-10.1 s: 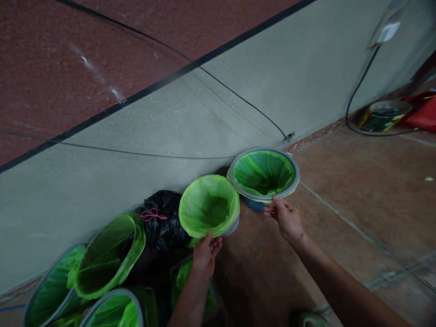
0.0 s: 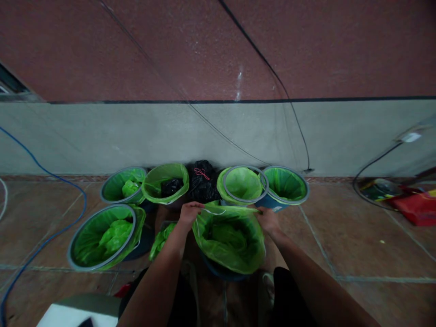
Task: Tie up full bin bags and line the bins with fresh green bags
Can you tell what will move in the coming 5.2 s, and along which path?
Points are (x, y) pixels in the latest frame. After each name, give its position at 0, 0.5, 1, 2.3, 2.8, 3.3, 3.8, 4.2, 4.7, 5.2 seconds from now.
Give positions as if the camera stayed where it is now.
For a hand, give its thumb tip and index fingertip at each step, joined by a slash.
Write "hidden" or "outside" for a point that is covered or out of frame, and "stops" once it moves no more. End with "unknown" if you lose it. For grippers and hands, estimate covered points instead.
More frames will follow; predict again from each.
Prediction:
green bin bag with white drawstring: (229, 240) (231, 241) (232, 240) (233, 239) (233, 235) (240, 241) (234, 249) (238, 248) (237, 246) (239, 249)
left hand: (201, 213)/(205, 208) (204, 217)/(208, 210) (208, 214)/(211, 204) (199, 199)/(198, 195) (200, 199)/(198, 195) (228, 206)/(227, 193) (235, 205)/(234, 192) (241, 228)/(244, 228) (232, 208)/(233, 215) (246, 232)/(246, 238)
right hand: (255, 214)/(252, 213) (258, 215)/(255, 215) (256, 215)/(254, 216) (259, 255)/(261, 248) (262, 238)/(271, 240) (250, 205)/(249, 210) (222, 214)/(223, 221) (245, 201)/(243, 209) (249, 201)/(252, 202) (242, 204)/(238, 203)

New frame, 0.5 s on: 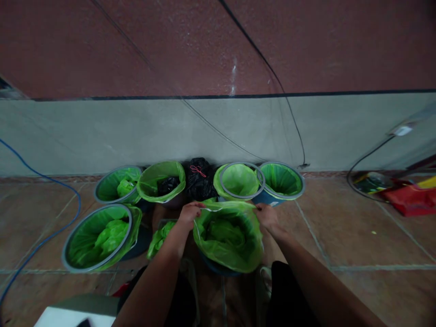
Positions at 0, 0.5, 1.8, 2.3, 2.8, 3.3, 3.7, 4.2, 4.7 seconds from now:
green bin bag with white drawstring: (228, 237) (229, 236) (230, 236) (230, 231) (235, 238) (231, 245) (234, 244) (233, 242) (235, 245)
left hand: (201, 215)/(205, 208) (205, 212)/(207, 202) (195, 197)/(194, 193) (196, 197)/(194, 193) (223, 203)/(222, 190) (230, 202)/(229, 189) (238, 224)/(240, 225) (228, 205)/(229, 212) (243, 228)/(243, 234)
right hand: (254, 210)/(251, 211) (253, 211)/(250, 212) (256, 250)/(258, 244) (258, 233)/(267, 235) (246, 202)/(245, 206) (218, 211)/(219, 219) (240, 198)/(238, 206) (244, 197)/(248, 198) (237, 201)/(234, 199)

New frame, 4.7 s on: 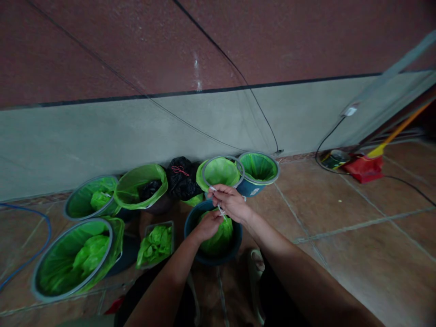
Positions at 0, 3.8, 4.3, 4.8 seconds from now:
left hand: (225, 218)/(226, 224) (211, 201)/(210, 210) (219, 210)/(219, 214) (215, 206)/(216, 210)

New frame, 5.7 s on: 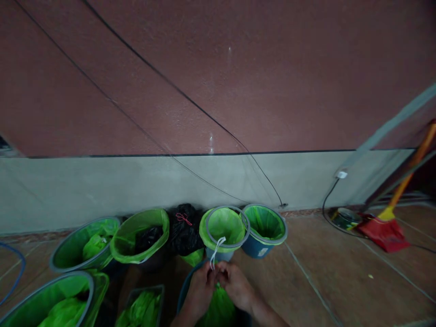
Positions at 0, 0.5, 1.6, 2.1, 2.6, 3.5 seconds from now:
green bin bag with white drawstring: (220, 307) (217, 318) (214, 324) (214, 320) (215, 318) (219, 322)
left hand: (218, 269)/(219, 276) (218, 268)/(216, 273) (212, 267)/(211, 278) (210, 264)/(211, 275) (209, 263)/(211, 272) (215, 281)/(216, 281)
right hand: (217, 279)/(212, 281) (221, 275)/(220, 280) (217, 281)/(214, 284) (215, 280)/(212, 288) (215, 285)/(219, 288) (220, 282)/(225, 286)

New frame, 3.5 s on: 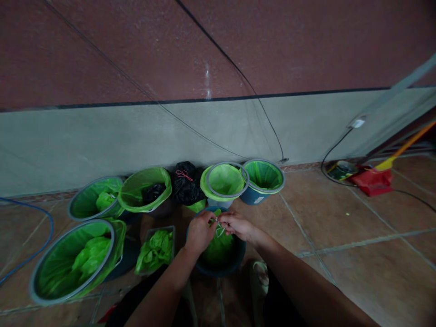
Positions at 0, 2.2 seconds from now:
right hand: (220, 222)/(224, 224) (215, 218)/(215, 198)

